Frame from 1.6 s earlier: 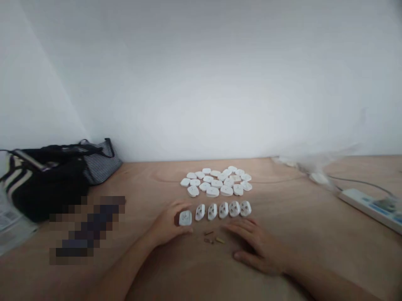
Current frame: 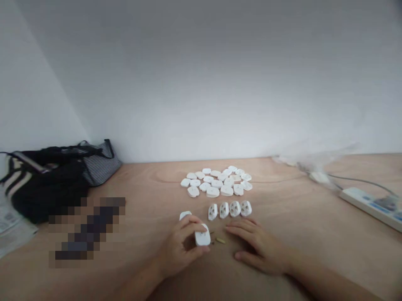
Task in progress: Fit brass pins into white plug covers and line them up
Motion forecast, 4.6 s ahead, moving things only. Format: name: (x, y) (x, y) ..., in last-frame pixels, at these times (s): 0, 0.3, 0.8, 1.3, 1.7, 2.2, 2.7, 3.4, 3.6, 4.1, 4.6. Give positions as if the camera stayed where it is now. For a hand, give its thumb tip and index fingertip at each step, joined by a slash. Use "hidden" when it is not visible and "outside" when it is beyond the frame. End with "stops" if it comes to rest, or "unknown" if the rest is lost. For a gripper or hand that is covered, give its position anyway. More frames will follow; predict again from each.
white plug cover: (202, 236) (192, 219) (200, 215) (203, 217) stops
white plug cover: (213, 212) (213, 212) (213, 212) (214, 211) (224, 240) (226, 241) (226, 239) (223, 236) (224, 237) (231, 243) (235, 244)
left hand: (206, 248)/(206, 234) (198, 228)/(194, 212) (206, 225)/(204, 204) (219, 220)/(223, 203) (226, 253)/(224, 236) (231, 257)/(234, 241) (229, 254)/(233, 239) (227, 250)/(228, 237) (227, 251)/(228, 239) (235, 258)/(236, 230) (226, 244)/(238, 230)
right hand: (239, 260)/(225, 231) (240, 260)/(225, 231) (240, 260)/(226, 232) (242, 259)/(229, 232) (246, 255)/(235, 232) (246, 256)/(235, 232) (246, 256)/(235, 232) (246, 255)/(235, 233) (247, 255)/(236, 233) (233, 248)/(229, 230) (232, 248)/(225, 238)

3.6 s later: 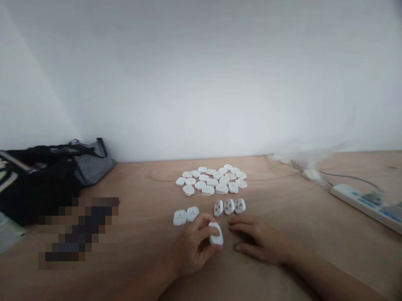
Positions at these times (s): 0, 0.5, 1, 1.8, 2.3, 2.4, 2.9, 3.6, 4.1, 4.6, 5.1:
white plug cover: (216, 234) (223, 240) (227, 240) (224, 235) (206, 211) stops
white plug cover: (219, 208) (219, 208) (219, 208) (219, 208) (219, 208) (219, 208) (217, 209) (225, 237) (223, 234) (231, 237) (236, 235)
left hand: (219, 248)/(221, 236) (227, 254)/(229, 227) (219, 241)/(231, 227) (227, 245)/(228, 218) (211, 222)/(212, 204) (211, 223)/(211, 200) (221, 220)/(226, 201) (230, 254)/(228, 231) (228, 249)/(225, 226) (237, 255)/(237, 228) (222, 231)/(222, 236)
right hand: (239, 251)/(229, 230) (225, 244)/(222, 228) (225, 244)/(218, 235) (230, 241)/(225, 221) (234, 232)/(232, 218) (235, 233)/(232, 218) (240, 237)/(241, 239) (242, 246)/(229, 228) (239, 253)/(226, 236) unknown

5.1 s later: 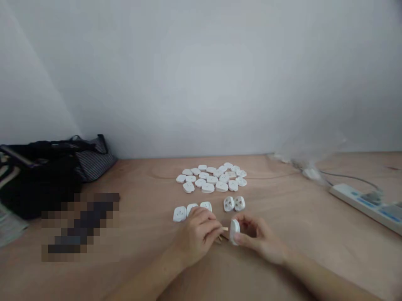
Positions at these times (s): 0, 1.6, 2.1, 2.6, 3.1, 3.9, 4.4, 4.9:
white plug cover: (234, 232) (217, 207) stops
white plug cover: (229, 204) (229, 204) (230, 203) (232, 236) (228, 234) (229, 203) (228, 205) (228, 207)
left hand: (221, 228)/(221, 232) (221, 218)/(222, 196) (233, 213)/(238, 194) (231, 248)/(233, 232) (227, 246)/(227, 219) (201, 230)/(206, 216) (214, 228)/(219, 215) (211, 281)/(223, 245)
right hand: (234, 238)/(233, 230) (238, 245)/(235, 236) (240, 242)/(240, 237) (243, 233)/(242, 233) (239, 245)/(229, 229) (232, 201)/(230, 198) (231, 201)/(229, 200) (242, 213)/(240, 200)

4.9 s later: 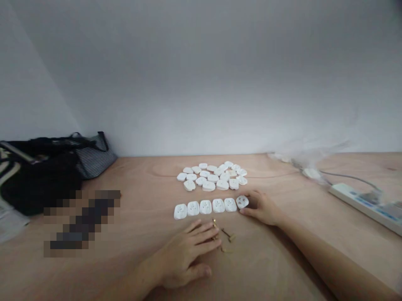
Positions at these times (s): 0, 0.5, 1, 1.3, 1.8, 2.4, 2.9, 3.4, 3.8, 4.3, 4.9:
white plug cover: (180, 212) (180, 212) (180, 212) (180, 212) (180, 212) (180, 212) (180, 212) (180, 212) (196, 217) (219, 229) (226, 226)
white plug cover: (242, 201) (236, 222) (236, 225) (238, 227) (246, 208) (241, 204) stops
left hand: (213, 276)/(225, 242) (202, 240)/(210, 228) (202, 240)/(210, 234) (202, 241)/(209, 235) outside/(237, 259) (221, 267)/(230, 230) (198, 243)/(204, 216) (183, 218)/(187, 200) (197, 228)/(196, 200) (221, 247)/(215, 213) (191, 232)/(191, 233)
right hand: (243, 211)/(241, 198) (243, 234)/(231, 210) (242, 239)/(232, 218) (243, 240)/(239, 225) (248, 216)/(246, 204) (244, 212)/(243, 201) (238, 268)/(221, 225) (235, 256)/(221, 225) (224, 240)/(219, 218) (219, 249)/(212, 219) (226, 242)/(223, 218)

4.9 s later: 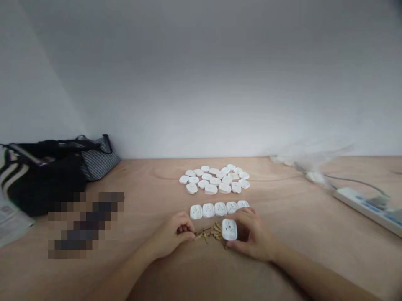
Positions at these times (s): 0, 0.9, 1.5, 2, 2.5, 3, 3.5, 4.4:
white plug cover: (229, 229) (224, 234) (224, 234) (225, 234) (224, 234) (222, 237) (222, 238) (220, 235)
left hand: (194, 235)/(194, 236) (218, 233)/(215, 240) (203, 226)/(201, 226) (200, 234)/(202, 235) (199, 222)/(206, 220) (218, 231)/(220, 228) (221, 234)/(221, 231) (223, 252)/(222, 225)
right hand: (230, 246)/(226, 221) (223, 251)/(220, 228) (224, 252)/(221, 227) (225, 253)/(222, 227) (224, 254)/(220, 227) (220, 258)/(218, 226) (221, 258)/(219, 228) (240, 252)/(239, 231)

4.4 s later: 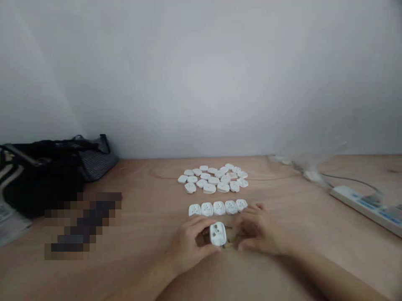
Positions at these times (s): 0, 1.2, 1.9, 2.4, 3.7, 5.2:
white plug cover: (218, 234) (218, 236) (217, 235) (217, 235) (185, 213) (182, 211)
white plug cover: (195, 211) (195, 211) (195, 211) (195, 211) (195, 211) (221, 237)
left hand: (221, 251)/(220, 225) (225, 253)/(221, 228) (225, 251)/(220, 227) (221, 248)/(220, 222) (195, 216)/(201, 196) (211, 226)/(215, 227)
right hand: (238, 251)/(237, 230) (227, 231)/(224, 234) (226, 235)/(220, 234) (224, 230)/(228, 244) (228, 234)/(229, 242) (221, 255)/(219, 231)

